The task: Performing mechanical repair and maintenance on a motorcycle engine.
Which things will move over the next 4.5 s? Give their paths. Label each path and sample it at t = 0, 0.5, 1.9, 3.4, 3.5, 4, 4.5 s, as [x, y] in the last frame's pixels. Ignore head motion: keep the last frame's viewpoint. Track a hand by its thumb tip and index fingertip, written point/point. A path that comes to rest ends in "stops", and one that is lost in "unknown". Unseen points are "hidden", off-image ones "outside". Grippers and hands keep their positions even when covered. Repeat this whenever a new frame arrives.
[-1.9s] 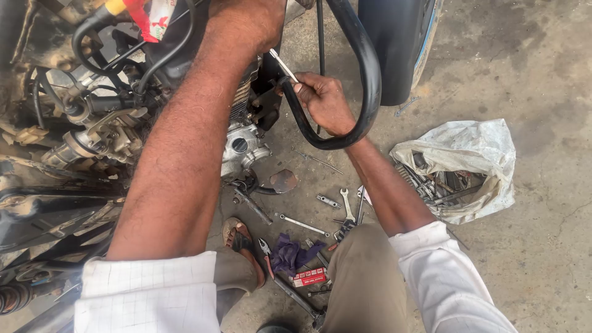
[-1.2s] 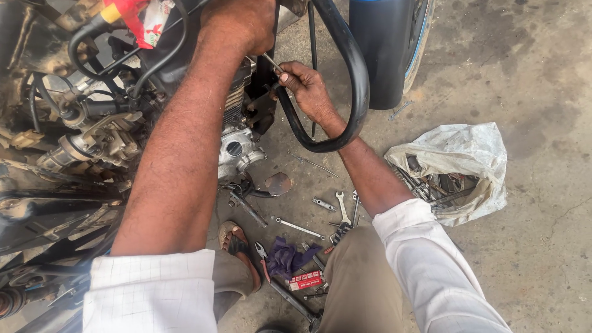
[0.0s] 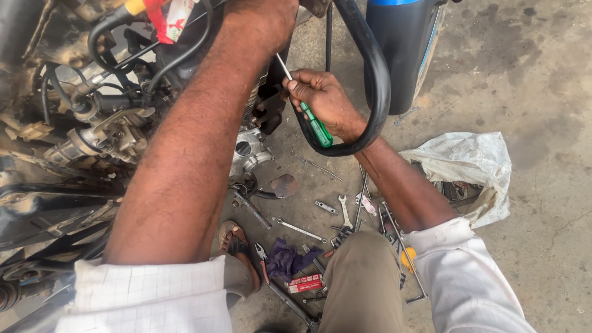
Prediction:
green-handled flat screwdriver: [302, 100] [298, 108] [303, 74] [305, 90] [306, 90] [311, 88] [293, 63]
left hand: [274, 20]/[273, 16] [271, 37]/[271, 27] [283, 32]/[285, 10] [273, 23]/[273, 12] [271, 21]/[277, 7] [276, 34]/[280, 12] [288, 50]/[282, 13]
right hand: [290, 85]/[283, 88] [284, 90]/[277, 92] [297, 76]/[291, 71] [294, 80]/[285, 76] [293, 80]/[284, 76] [300, 73]/[295, 82] [288, 61]/[289, 62]

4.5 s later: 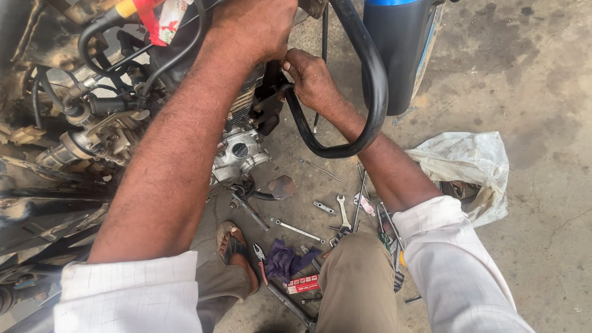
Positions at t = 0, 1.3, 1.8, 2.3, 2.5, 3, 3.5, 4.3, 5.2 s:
green-handled flat screwdriver: [288, 67] [292, 65] [307, 82] [319, 95] [310, 93] [303, 88] [298, 91] [294, 91] [295, 96]
left hand: [282, 54]/[275, 17] [272, 41]/[271, 27] [269, 44]/[271, 23] [268, 39]/[267, 25] [266, 41]/[266, 26] [261, 33]/[265, 24] [265, 43]/[264, 22] [255, 44]/[257, 30] [261, 44]/[262, 26]
right hand: [282, 65]/[284, 66] [288, 62]/[294, 71] [304, 83]/[308, 86] [316, 100]/[316, 107] [307, 97]/[306, 103] [298, 91]/[298, 93] [294, 93]/[291, 97] [291, 94]/[289, 94] [290, 99]/[285, 98]

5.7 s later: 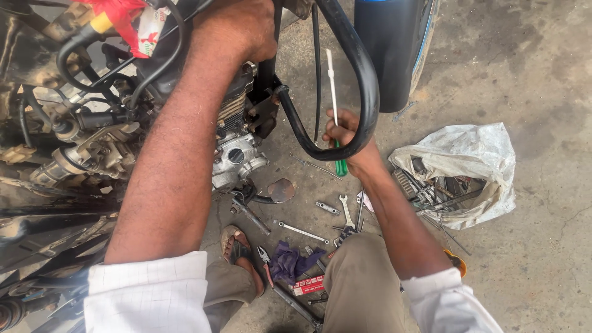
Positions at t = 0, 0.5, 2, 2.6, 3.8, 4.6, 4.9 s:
green-handled flat screwdriver: [335, 114] [316, 232] [285, 98] [288, 89] [275, 90] hidden hidden
left hand: [256, 46]/[258, 30] [270, 29]/[260, 16] [260, 22]/[260, 9] [258, 22]/[263, 8] [260, 19]/[267, 19] [266, 19]/[269, 13] [270, 9]/[273, 7]
right hand: [330, 128]/[328, 113] [305, 258]/[307, 228] [286, 125]/[292, 97] [298, 72]/[287, 64] [300, 141]/[296, 142] outside/[202, 43] outside/[207, 17]

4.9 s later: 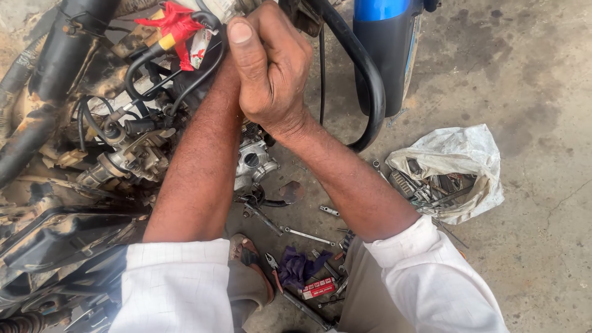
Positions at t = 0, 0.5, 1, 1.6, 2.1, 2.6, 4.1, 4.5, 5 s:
green-handled flat screwdriver: hidden hidden [241, 82] [292, 119] [290, 129] [289, 136] [304, 110] stops
left hand: [284, 47]/[286, 46] [265, 31]/[267, 29] [266, 28]/[264, 14] [260, 55]/[259, 37] [268, 61]/[262, 48] [267, 66]/[261, 56] [260, 79]/[262, 74] [262, 84]/[261, 80] [265, 83]/[265, 81]
right hand: [245, 31]/[247, 51] outside/[196, 28] [206, 66]/[240, 46] [291, 149]/[292, 130] [290, 154]/[295, 133] [289, 160]/[296, 139] [304, 116]/[300, 106] [301, 113]/[294, 105] [303, 110]/[297, 104]

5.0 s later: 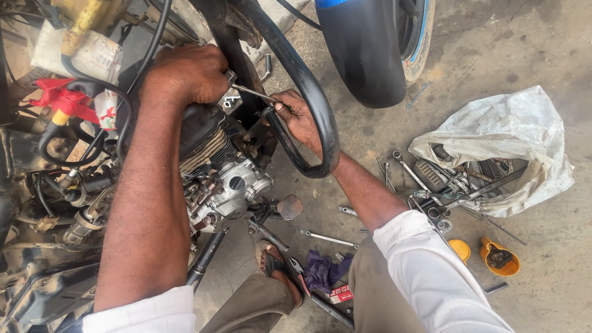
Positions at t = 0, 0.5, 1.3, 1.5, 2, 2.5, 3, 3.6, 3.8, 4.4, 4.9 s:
green-handled flat screwdriver: [276, 102] [275, 102] [283, 110] [279, 109] [270, 102] [267, 106] [272, 120] [272, 123] [276, 125] [265, 122] [263, 101]
left hand: [213, 90]/[217, 85] [227, 85]/[214, 78] [237, 65]/[219, 59] [231, 70]/[214, 70] [237, 68]/[221, 54] [226, 72]/[225, 59] [235, 70]/[226, 59] [229, 83]/[226, 67] [230, 81]/[225, 66] [235, 84]/[220, 76] [223, 81]/[219, 79]
right hand: [274, 105]/[267, 98] [273, 107]/[268, 102] [278, 118]/[273, 116] [276, 119]/[274, 111] [265, 102]/[261, 96] [264, 114]/[262, 118] [260, 124]/[253, 115] [261, 113]/[255, 93] [269, 135]/[251, 108] [261, 125]/[244, 97] [272, 109]/[261, 98]

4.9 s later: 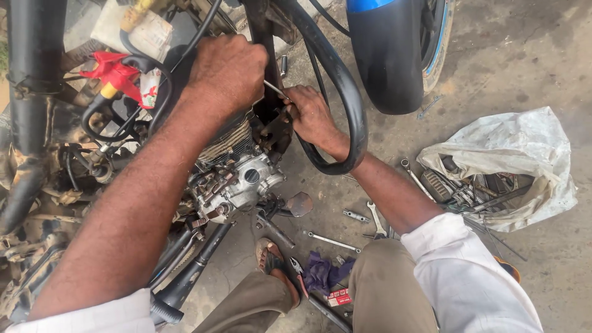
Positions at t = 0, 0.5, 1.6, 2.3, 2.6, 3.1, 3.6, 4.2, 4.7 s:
green-handled flat screwdriver: [286, 97] [317, 122] [299, 113] [302, 109] [297, 105] [288, 107] [290, 111] [295, 122] [302, 134]
left hand: [251, 74]/[247, 71] [250, 74]/[250, 64] [245, 74]/[260, 65] [246, 76]/[257, 68] [247, 76]/[252, 69] [253, 64]/[250, 64] stops
right hand: [293, 106]/[284, 93] [319, 132]/[313, 124] [299, 117]/[294, 108] [303, 115]/[298, 105] [294, 108]/[290, 100] [284, 109]/[278, 103] [287, 117]/[284, 113] [291, 127]/[287, 131] [295, 149]/[295, 138]

